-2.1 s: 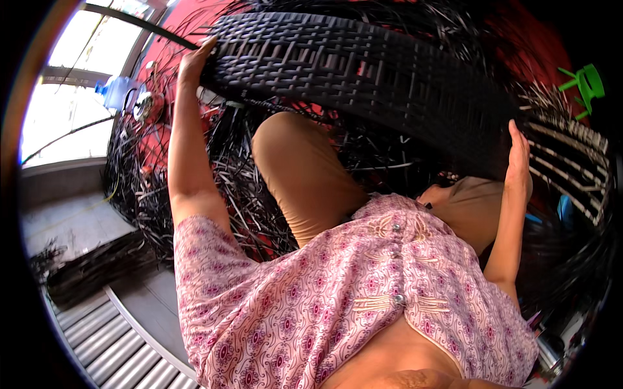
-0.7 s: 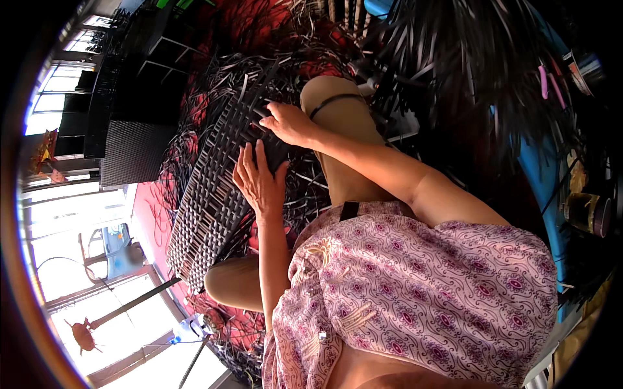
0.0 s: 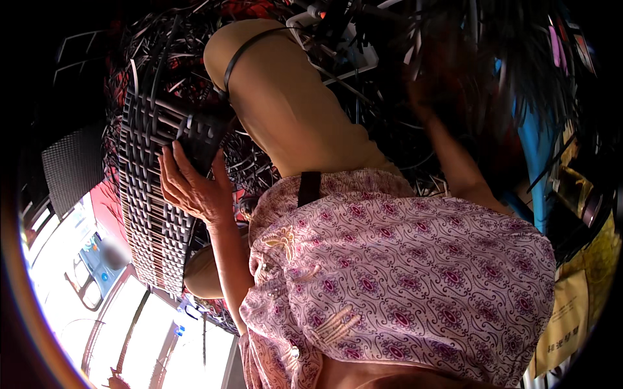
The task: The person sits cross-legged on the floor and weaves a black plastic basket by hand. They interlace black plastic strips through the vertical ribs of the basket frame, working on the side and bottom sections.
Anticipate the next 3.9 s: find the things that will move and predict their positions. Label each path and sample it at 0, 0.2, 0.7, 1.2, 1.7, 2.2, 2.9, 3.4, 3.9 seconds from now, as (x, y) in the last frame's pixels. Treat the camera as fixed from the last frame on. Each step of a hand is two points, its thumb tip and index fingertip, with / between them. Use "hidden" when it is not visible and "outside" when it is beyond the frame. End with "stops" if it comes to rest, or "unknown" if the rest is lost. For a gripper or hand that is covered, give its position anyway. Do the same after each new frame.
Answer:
black woven basket panel: (154, 194) (154, 196) (153, 201) (154, 201) (166, 205) (169, 206) (171, 226) (177, 218) (177, 218)
black plastic strip: hidden hidden hidden hidden hidden (341, 74) (229, 200) (255, 181) (261, 179)
left hand: (221, 147)/(174, 141) (218, 151)/(172, 146) (216, 155)/(171, 150) (216, 151)/(174, 145) (222, 155)/(182, 151) (240, 174)/(200, 162) (221, 212)/(217, 184) (203, 195)/(222, 182) (236, 186)/(250, 175)
right hand: (406, 70)/(406, 66) (422, 73)/(422, 71) (424, 78)/(424, 79) (427, 81)/(428, 83) (422, 101)/(424, 101) (349, 92)/(355, 86) (244, 214)/(254, 202) (295, 172)/(311, 167) (280, 177)/(284, 173)

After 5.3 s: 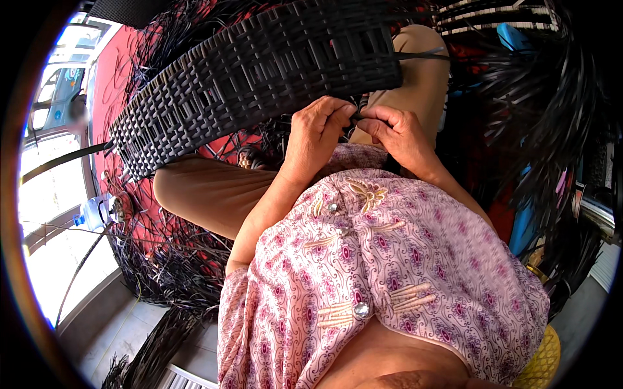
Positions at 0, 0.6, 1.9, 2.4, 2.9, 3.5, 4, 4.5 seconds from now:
black woven basket panel: (248, 76) (248, 76) (245, 80) (256, 74) (262, 71) (266, 68) (261, 70) (255, 71)
black plastic strip: (355, 115) (382, 92) (400, 77) (418, 75) (388, 64) (368, 81) stops
left hand: (347, 108)/(351, 108) (322, 116)/(331, 112) (226, 120)/(231, 122) (305, 84)/(305, 79) (366, 78)/(350, 67) (349, 78)/(343, 70) (353, 80)/(345, 70) (354, 83)/(352, 77)
right hand: (360, 123)/(360, 120) (363, 77)/(362, 75) (329, 8)/(333, 14) outside (397, 65)/(392, 64) (378, 83)/(382, 77) (378, 81)/(383, 81) (373, 81)/(381, 79)

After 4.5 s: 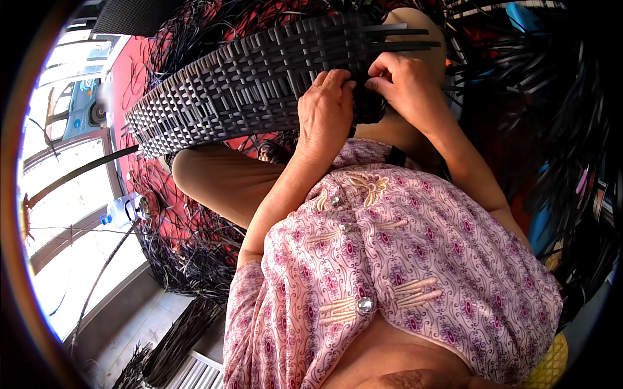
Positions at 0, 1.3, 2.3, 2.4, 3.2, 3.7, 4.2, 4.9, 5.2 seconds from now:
black plastic strip: (360, 83) (386, 79) stops
left hand: (349, 84)/(347, 77) (324, 100)/(322, 84) (293, 91)/(290, 88) (289, 89)/(286, 85) (316, 106)/(293, 83) (283, 99)/(279, 89) (287, 95)/(282, 86) (262, 95)/(259, 91) (262, 104)/(263, 87)
right hand: (369, 80)/(378, 77) (400, 80)/(403, 81) (410, 80)/(410, 82) (408, 80)/(410, 82) (406, 82)/(407, 83) (402, 80)/(403, 83) (401, 78)/(402, 82) (410, 77)/(409, 79) (406, 77)/(406, 78)

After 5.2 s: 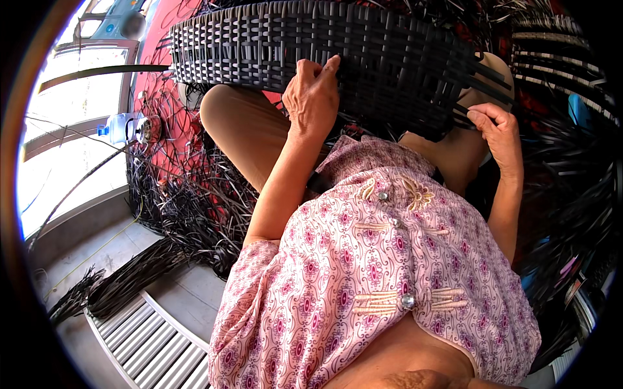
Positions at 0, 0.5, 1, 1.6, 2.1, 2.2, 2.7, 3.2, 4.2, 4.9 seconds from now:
left hand: (330, 74)/(339, 59) (335, 84)/(338, 60) (336, 69)/(325, 59) (333, 67)/(320, 63) (312, 60)/(311, 64) (308, 59)/(303, 63) (317, 65)/(312, 57) (322, 69)/(314, 57) (302, 63)/(297, 56) (302, 55)/(297, 56)

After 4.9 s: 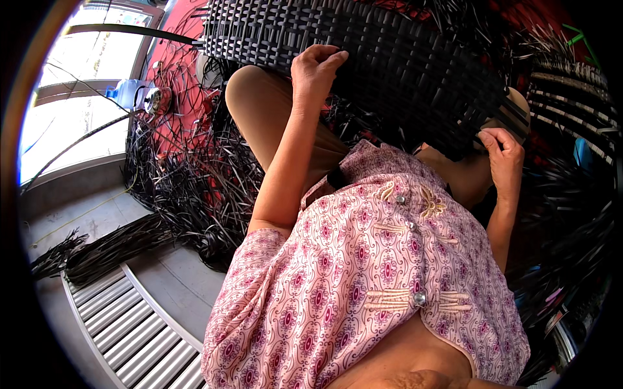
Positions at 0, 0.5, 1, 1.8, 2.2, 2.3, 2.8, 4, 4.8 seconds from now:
black woven basket panel: (362, 56) (360, 55) (358, 54) (357, 54) (359, 54) (359, 54) (361, 54) (352, 58) (349, 57)
black plastic strip: (475, 131) (482, 140) (481, 138) (478, 139) (478, 137) (478, 137) (476, 133) (476, 144) (476, 144)
left hand: (344, 54)/(337, 54) (323, 48)/(320, 52) (335, 63)/(326, 51) (326, 55)/(313, 51) (321, 52)/(319, 48) (318, 51)/(317, 47) (318, 48)/(313, 46) (307, 54)/(303, 48) (306, 53)/(300, 48)
right hand: (484, 132)/(485, 134) (491, 144)/(488, 145) (489, 142)/(489, 142) (487, 142)/(486, 142) (486, 139)/(484, 139) (485, 139)/(484, 140) (482, 134)/(483, 135) (487, 147)/(486, 147) (487, 146)/(486, 146)

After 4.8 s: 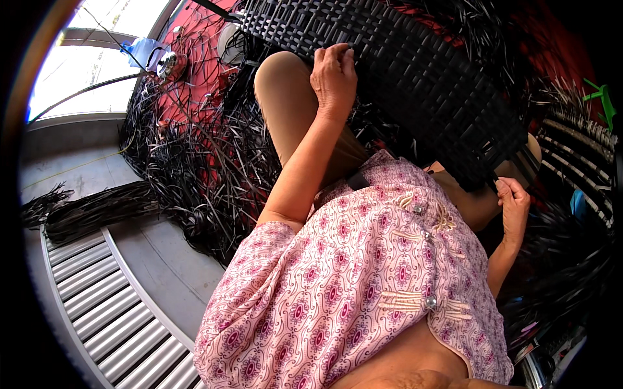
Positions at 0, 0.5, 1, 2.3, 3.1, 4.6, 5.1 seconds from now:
left hand: (353, 53)/(348, 46) (358, 58)/(354, 49) (360, 56)/(353, 45) (343, 46)/(337, 38) (352, 44)/(336, 35) (341, 46)/(332, 34) (344, 49)/(337, 34)

